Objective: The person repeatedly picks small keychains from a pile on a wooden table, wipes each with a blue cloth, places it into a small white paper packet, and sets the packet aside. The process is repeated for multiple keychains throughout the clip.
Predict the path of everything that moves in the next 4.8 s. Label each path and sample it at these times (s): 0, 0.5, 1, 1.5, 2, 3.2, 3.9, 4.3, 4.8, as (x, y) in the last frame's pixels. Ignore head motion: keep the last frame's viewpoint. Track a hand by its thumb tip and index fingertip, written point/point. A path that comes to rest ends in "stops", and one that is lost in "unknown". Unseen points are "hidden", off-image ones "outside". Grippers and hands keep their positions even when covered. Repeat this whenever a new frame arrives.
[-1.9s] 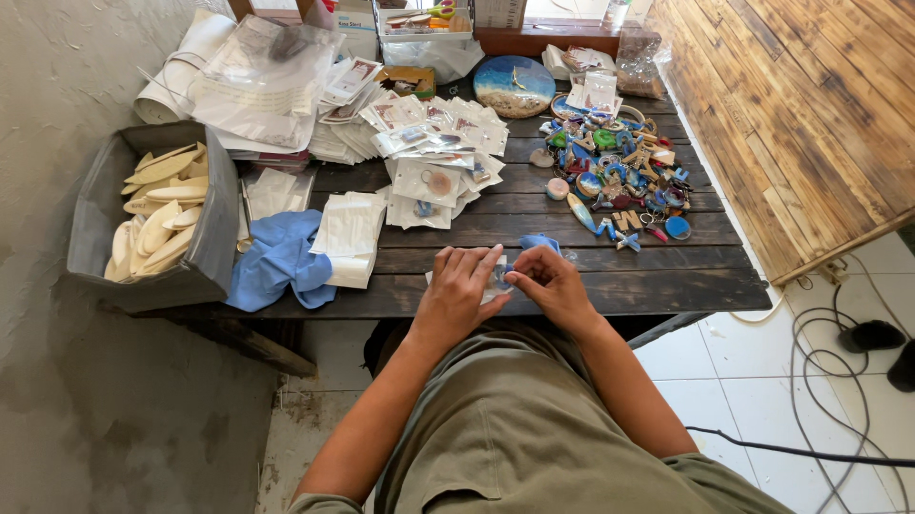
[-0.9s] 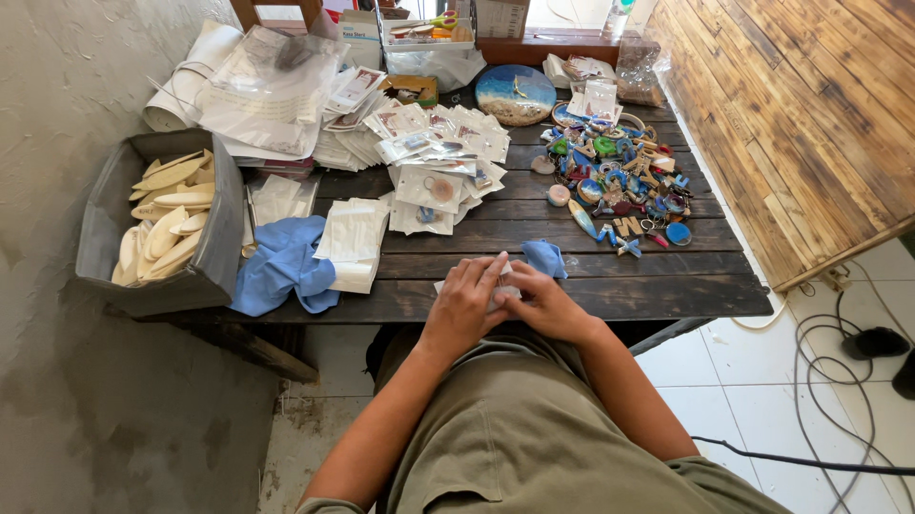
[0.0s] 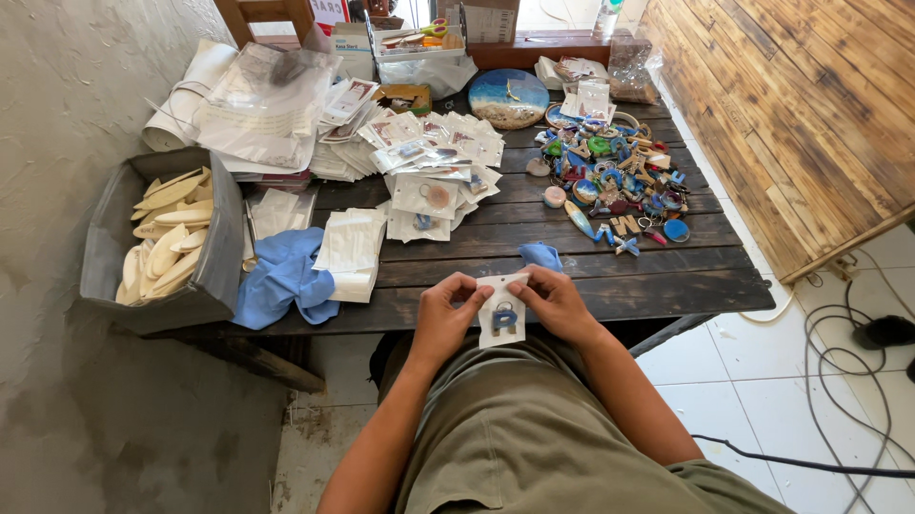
small white packet: (502, 311) (498, 319) (485, 281) (358, 184) (375, 182) (380, 187) stops
blue letter R keychain: (503, 320) (501, 329) (488, 292) (360, 188) hidden (380, 188) stops
small white packet: hidden hidden hidden hidden hidden (444, 268) (485, 276) (521, 260) (509, 262)
left hand: (492, 290)/(483, 293) (481, 296)/(485, 298) (470, 264)/(468, 268) (338, 165)/(342, 165) (379, 180)/(375, 159) (424, 247)/(434, 239) (512, 285)/(502, 290) (503, 295)/(505, 292) (507, 295)/(510, 295)
right hand: (508, 286)/(509, 290) (509, 287)/(510, 290) (526, 265)/(515, 267) (531, 266)/(522, 253) (533, 266)/(522, 254) (517, 276)/(509, 264) (514, 284)/(511, 286) (503, 298)/(511, 295) (501, 305)/(513, 306)

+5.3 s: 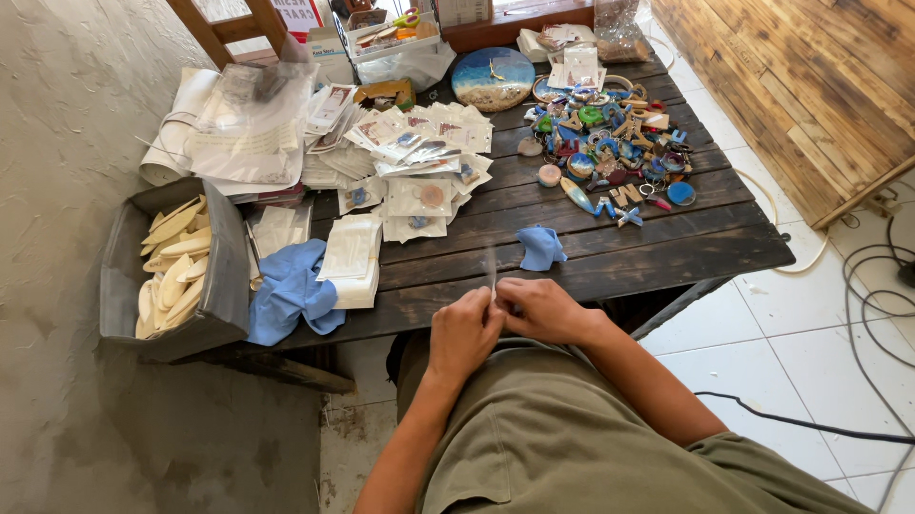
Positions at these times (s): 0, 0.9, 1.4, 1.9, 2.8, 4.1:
small white packet: (492, 274) (486, 292) (490, 295) (493, 301) (464, 277) (467, 284)
left hand: (495, 303)/(486, 315) (513, 312)/(509, 261) (516, 319)/(496, 263) (509, 321)/(501, 283) (481, 288)/(462, 248) (491, 295)/(468, 248)
right hand: (497, 310)/(503, 307) (509, 290)/(504, 289) (517, 295)/(516, 290) (508, 315)/(519, 316) (572, 176)/(563, 172) (529, 245)/(529, 239)

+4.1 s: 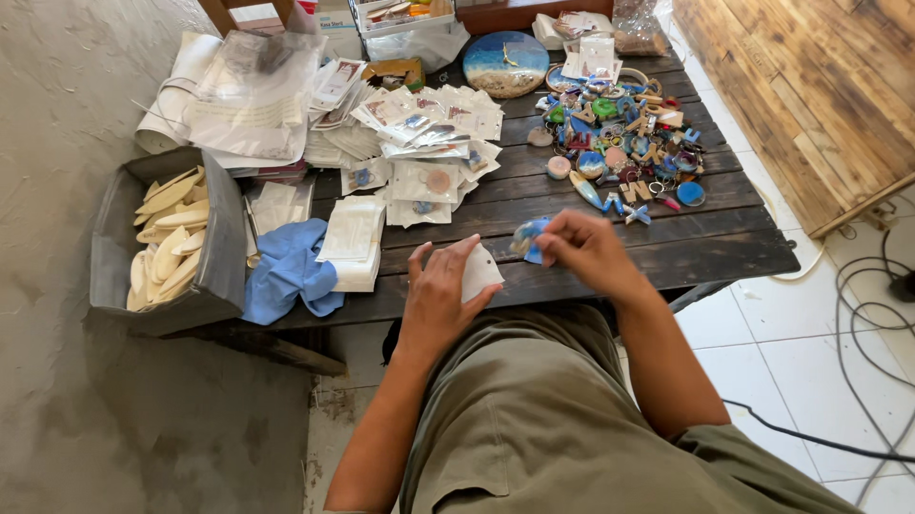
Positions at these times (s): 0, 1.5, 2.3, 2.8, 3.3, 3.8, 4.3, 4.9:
small white packet: (475, 273) (428, 278) (428, 278) (428, 278) (428, 278) (454, 265) (478, 268) (490, 273)
blue letter G keychain: (525, 240) (494, 252) (507, 259) (510, 261) (503, 255) (521, 249) (511, 252) (508, 260)
left hand: (497, 285)/(477, 235) (492, 253)/(486, 252) (496, 264)/(500, 252) (497, 264)/(501, 252) (489, 257)/(491, 245) (473, 280)/(443, 247) (505, 279)/(484, 239) (514, 284)/(494, 240)
right hand: (539, 236)/(540, 230) (539, 249)/(541, 227) (527, 232)/(521, 226) (533, 222)/(526, 209) (511, 248)/(507, 242) (526, 240)/(526, 243) (519, 247)/(518, 247) (518, 254)/(517, 262)

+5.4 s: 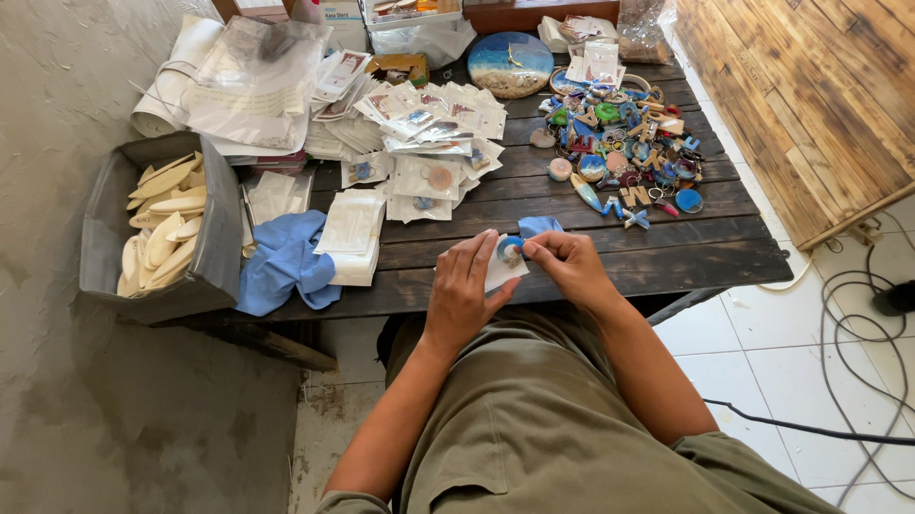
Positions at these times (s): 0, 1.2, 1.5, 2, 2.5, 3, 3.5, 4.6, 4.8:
small white packet: (499, 267) (496, 270) (506, 275) (504, 283) (502, 277) (495, 284) (496, 284) (498, 273) (449, 225)
blue letter G keychain: (510, 250) (506, 269) (505, 274) (502, 292) (502, 286) (496, 293) (498, 291) (499, 282) (453, 231)
left hand: (516, 276)/(498, 235) (510, 270)/(495, 237) (497, 270)/(486, 242) (490, 272)/(494, 265) (484, 267)/(490, 260) (487, 261)/(487, 264) (490, 260)/(487, 262) (475, 250)/(479, 251) (427, 207)/(428, 210)
right hand: (522, 244)/(515, 249) (501, 266)/(497, 275) (508, 250)/(509, 257) (508, 264)/(512, 273) (508, 255)/(506, 240) (502, 256)/(503, 259) (501, 261)/(503, 259) (513, 237)/(509, 244) (521, 228)/(514, 239)

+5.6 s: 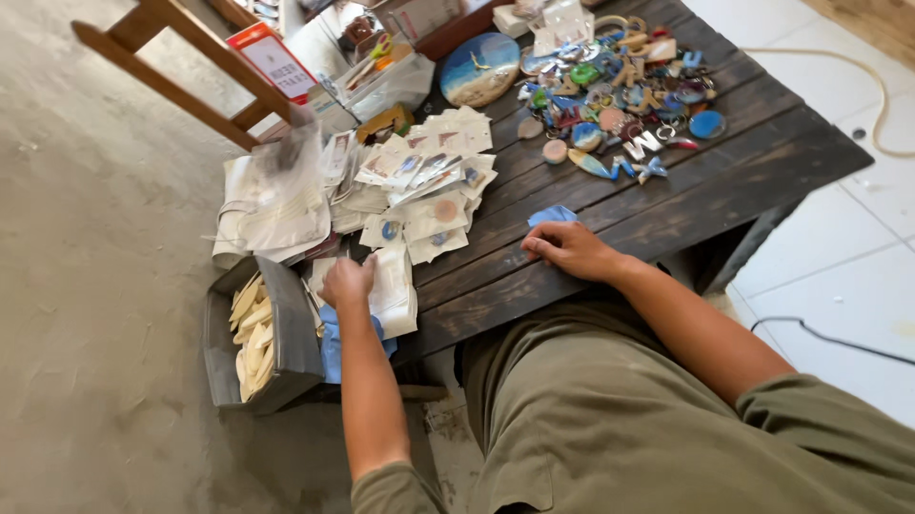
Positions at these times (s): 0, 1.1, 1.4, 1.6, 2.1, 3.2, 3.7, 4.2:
small white packet: hidden (468, 266) (505, 295) (505, 287) (517, 244) (481, 284) (513, 298) (504, 309)
left hand: (372, 253)/(362, 264) (422, 261)/(429, 259) (489, 265)/(491, 260) (493, 267)/(495, 256) (501, 273)/(498, 273) (515, 299)/(507, 314) (539, 328)/(515, 281) (530, 328)/(505, 284)
right hand: (530, 236)/(527, 246) (533, 231)/(523, 225) (513, 264)/(510, 263) (522, 279)/(525, 285) (508, 280)/(517, 279) (524, 288)/(526, 281) (521, 300)/(508, 250) (526, 320)/(534, 306)

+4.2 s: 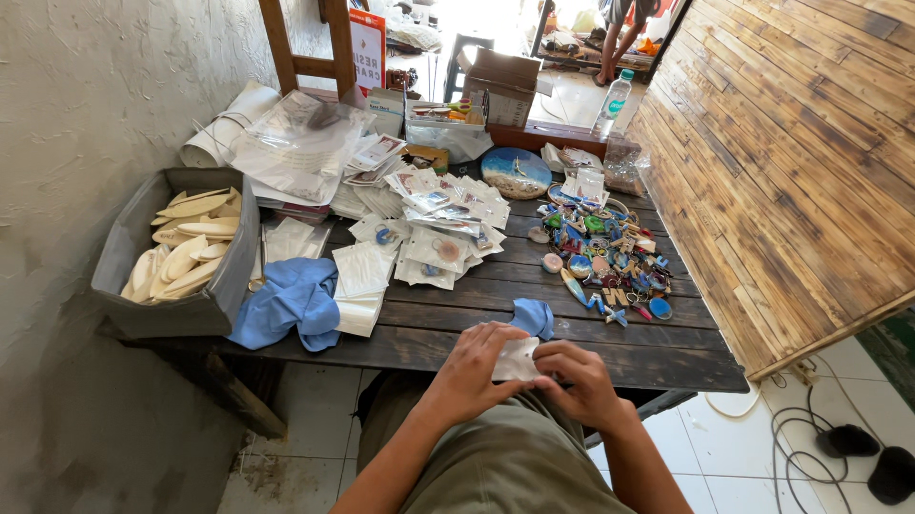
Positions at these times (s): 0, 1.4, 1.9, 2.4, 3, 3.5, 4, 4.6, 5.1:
small blue cloth: (532, 317) (532, 317) (532, 317) (532, 317) (557, 280) (523, 280) (521, 288) (505, 303) (495, 344)
small white packet: (515, 360) (473, 335) (443, 305) stops
small blue resin keychain: hidden hidden (647, 263) (530, 304) (521, 264) (526, 262) (519, 258) (491, 293) (494, 306)
left hand: (535, 384)/(527, 339) (488, 323)/(490, 313) (458, 320)/(434, 286) (520, 306)/(522, 288) (512, 268)/(511, 258) (527, 268)/(522, 259) (526, 269)/(518, 251) (484, 288)/(484, 290) (503, 311)/(501, 298)
right hand: (537, 376)/(540, 368) (622, 266)/(622, 261) (640, 269)/(638, 258) (543, 304)/(533, 291) (559, 273)/(558, 263) (530, 234)/(522, 231) (531, 245)/(535, 241) (520, 252)/(513, 243) (515, 308)/(507, 294)

